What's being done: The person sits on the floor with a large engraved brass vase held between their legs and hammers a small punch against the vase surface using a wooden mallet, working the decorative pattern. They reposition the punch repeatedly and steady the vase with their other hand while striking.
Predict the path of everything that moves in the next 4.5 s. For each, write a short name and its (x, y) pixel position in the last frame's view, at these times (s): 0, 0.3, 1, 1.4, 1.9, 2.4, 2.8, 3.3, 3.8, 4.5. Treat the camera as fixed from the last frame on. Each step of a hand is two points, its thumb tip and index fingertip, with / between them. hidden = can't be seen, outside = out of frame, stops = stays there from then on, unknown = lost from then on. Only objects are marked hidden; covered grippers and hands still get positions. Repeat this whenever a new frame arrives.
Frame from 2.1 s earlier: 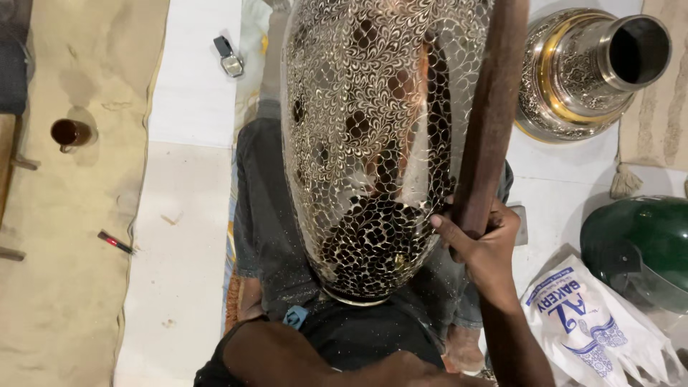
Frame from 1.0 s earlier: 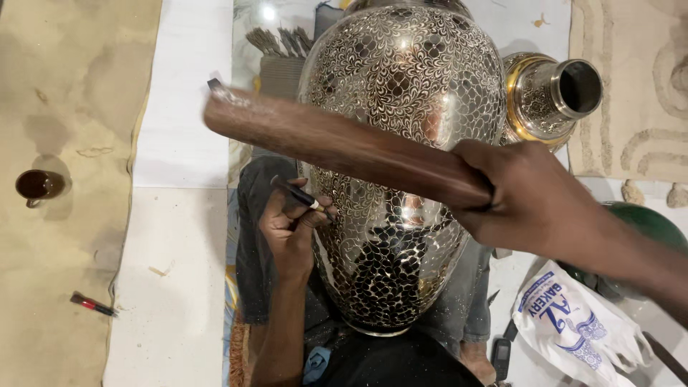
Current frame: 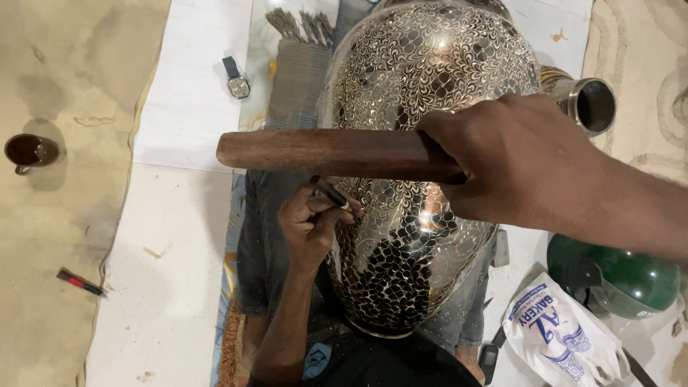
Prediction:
wooden mallet stick: (346, 154) (316, 130) (305, 98) (299, 95) (300, 83) (305, 38) (344, 114) (337, 95) (324, 81) (314, 72)
small dark metal punch: (335, 197) (342, 187) (341, 169) (341, 163) (344, 160) (349, 160) (350, 159) (350, 155) stops
left hand: (339, 202)/(338, 183) (336, 193)/(345, 179) (338, 179)/(343, 157) (344, 173)/(345, 150) (348, 170)/(349, 145) (348, 167)/(349, 139) (350, 168)/(350, 135) (353, 165)/(353, 137) stops
right hand: (456, 183)/(445, 154) (453, 167)/(440, 143) (442, 145)/(431, 129) (438, 134)/(427, 120) (440, 121)/(430, 102) (429, 114)/(423, 94) (474, 119)/(461, 102) (474, 118)/(460, 99) (464, 111)/(452, 98) (450, 116)/(435, 96)

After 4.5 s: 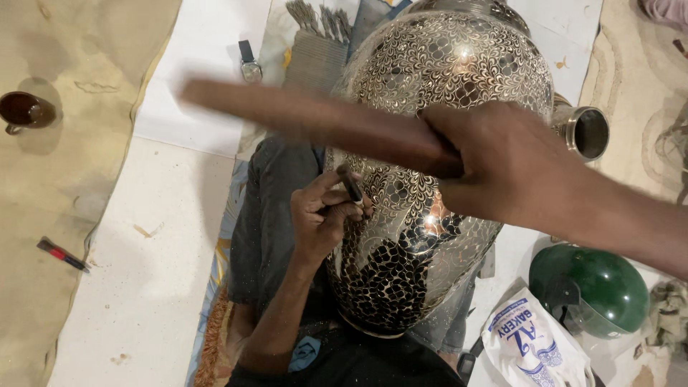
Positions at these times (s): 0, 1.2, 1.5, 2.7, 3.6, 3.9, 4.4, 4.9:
wooden mallet stick: (325, 120) (322, 123) (360, 167) (342, 162) (361, 173) (358, 179) (356, 155) (363, 148)
small dark metal punch: (353, 188) (353, 195) (357, 199) (359, 199) (363, 202) (364, 205) (367, 199) (365, 197)
left hand: (352, 198)/(357, 174) (353, 196)/(356, 183) (358, 199)/(358, 178) (349, 199)/(364, 183) stops
right hand: (450, 178)/(437, 157) (456, 183)/(452, 165) (474, 190)/(471, 168) (464, 195)/(455, 186) (480, 216)/(474, 198) (475, 210)/(464, 198) (473, 227)/(469, 198) (467, 224)/(469, 198)

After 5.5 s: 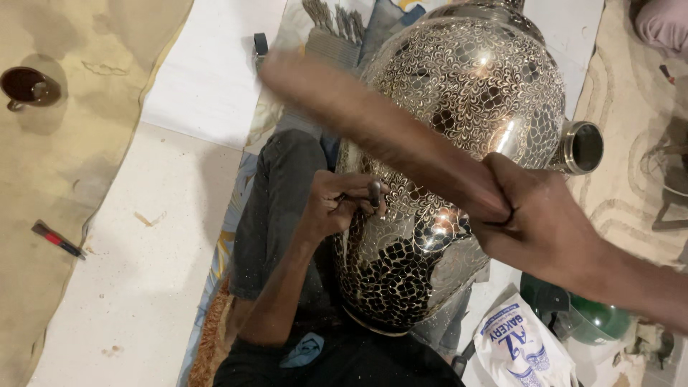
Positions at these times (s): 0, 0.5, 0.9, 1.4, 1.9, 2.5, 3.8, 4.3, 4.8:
wooden mallet stick: (387, 134) (384, 171) (376, 144) (365, 115) (363, 137) (355, 121) (374, 148) (398, 96) (428, 64)
small dark metal punch: (375, 193) (373, 197) (372, 186) (371, 184) (371, 183) (369, 181) (374, 183) (371, 162) (376, 168)
left hand: (352, 198)/(379, 181) (354, 196)/(381, 180) (360, 190)/(379, 178) (363, 187)/(379, 179) (361, 185)/(378, 174) (360, 187)/(376, 165) (363, 181)/(375, 169) (365, 181)/(376, 147) (365, 176)/(381, 154)
right hand: (484, 221)/(489, 198) (495, 218)/(488, 197) (480, 206)/(483, 194) (474, 191)/(479, 187) (469, 191)/(474, 181) (465, 182)/(464, 163) (486, 192)/(483, 174) (461, 200)/(476, 181) (468, 161)/(473, 149)

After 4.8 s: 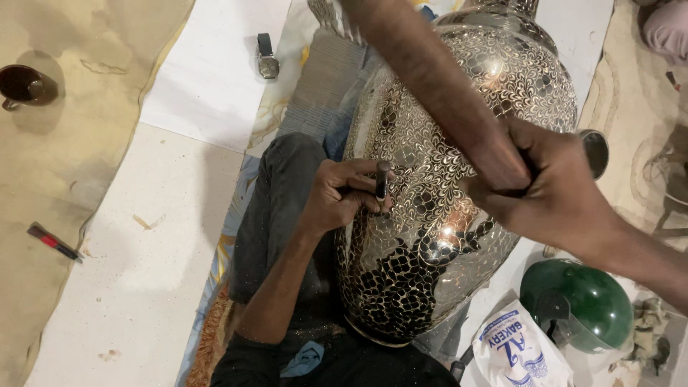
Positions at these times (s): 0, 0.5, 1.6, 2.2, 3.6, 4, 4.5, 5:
wooden mallet stick: (441, 84) (392, 158) (389, 134) (387, 94) (375, 103) (390, 67) (394, 127) (395, 144)
left hand: (370, 191)/(388, 170) (372, 189)/(387, 171) (372, 190)/(389, 172) (374, 186)/(390, 169) (364, 190)/(390, 156) (369, 187)/(392, 159) (373, 190)/(396, 161) (372, 187)/(397, 163)
right hand: (480, 185)/(485, 172) (511, 205)/(502, 192) (491, 195)/(494, 178) (475, 191)/(485, 185) (479, 175)/(481, 171) (470, 173)/(484, 174) (502, 187)/(499, 181) (519, 200)/(509, 188)

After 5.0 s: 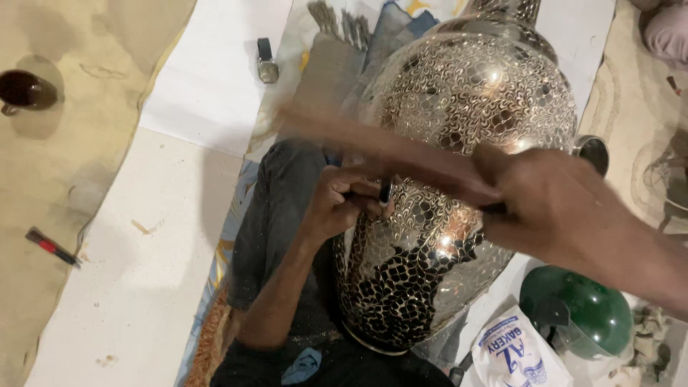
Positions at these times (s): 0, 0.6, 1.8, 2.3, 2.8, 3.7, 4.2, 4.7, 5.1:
wooden mallet stick: (391, 155) (398, 112) (417, 203) (440, 159) (420, 194) (425, 194) (423, 170) (433, 160) (439, 140)
small dark metal punch: (385, 191) (358, 168) (406, 229) (414, 216) (412, 224) (411, 222) (414, 214) (414, 207) (415, 203)
left hand: (369, 198)/(393, 175) (371, 187)/(372, 161) (381, 224)/(416, 215) (398, 215)/(424, 202) (396, 220)/(424, 210) (394, 216)/(423, 201) (389, 209)/(422, 195) (387, 208)/(419, 197) (385, 210)/(415, 196)
right hand: (516, 214)/(507, 201) (487, 214)/(481, 202) (524, 272)/(518, 236) (523, 266)/(518, 232) (534, 266)/(531, 251) (535, 269)/(525, 245) (539, 258)/(535, 234) (524, 253)/(525, 225) (533, 244)/(533, 223)

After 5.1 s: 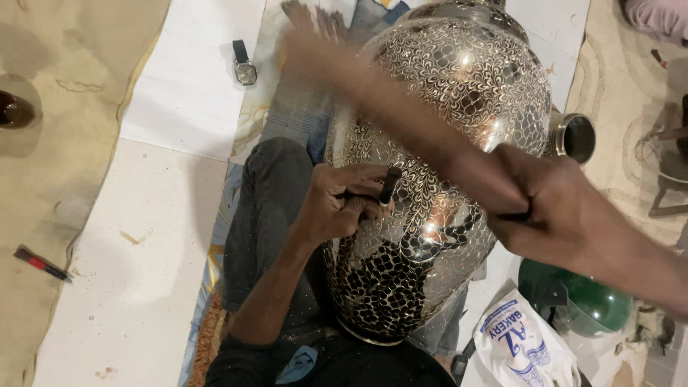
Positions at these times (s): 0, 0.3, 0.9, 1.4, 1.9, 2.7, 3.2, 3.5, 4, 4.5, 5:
wooden mallet stick: (406, 121) (406, 158) (405, 128) (456, 127) (405, 146) (408, 141) (402, 155) (425, 139) (431, 143) (428, 144) (410, 160)
small dark metal punch: (389, 187) (388, 193) (394, 193) (394, 190) (395, 190) (397, 190) (396, 196) (400, 194) (401, 196) (400, 187) (393, 191)
left hand: (362, 197)/(388, 180) (365, 194)/(391, 189) (365, 190)/(399, 179) (377, 199)/(394, 187) (375, 192)/(394, 192) (364, 196)/(395, 179) (362, 197)/(397, 179) (369, 192)/(403, 179) (365, 200)/(396, 184) (371, 191)/(402, 179) (368, 198)/(401, 167)
right hand: (505, 217)/(504, 196) (505, 224)/(508, 205) (499, 222)/(505, 199) (504, 217)/(502, 214) (512, 218)/(510, 208) (507, 224)/(513, 198) (501, 234)/(506, 204) (508, 227)/(517, 198) (507, 237)/(512, 209) (509, 231)/(518, 203) (509, 221)/(506, 207)

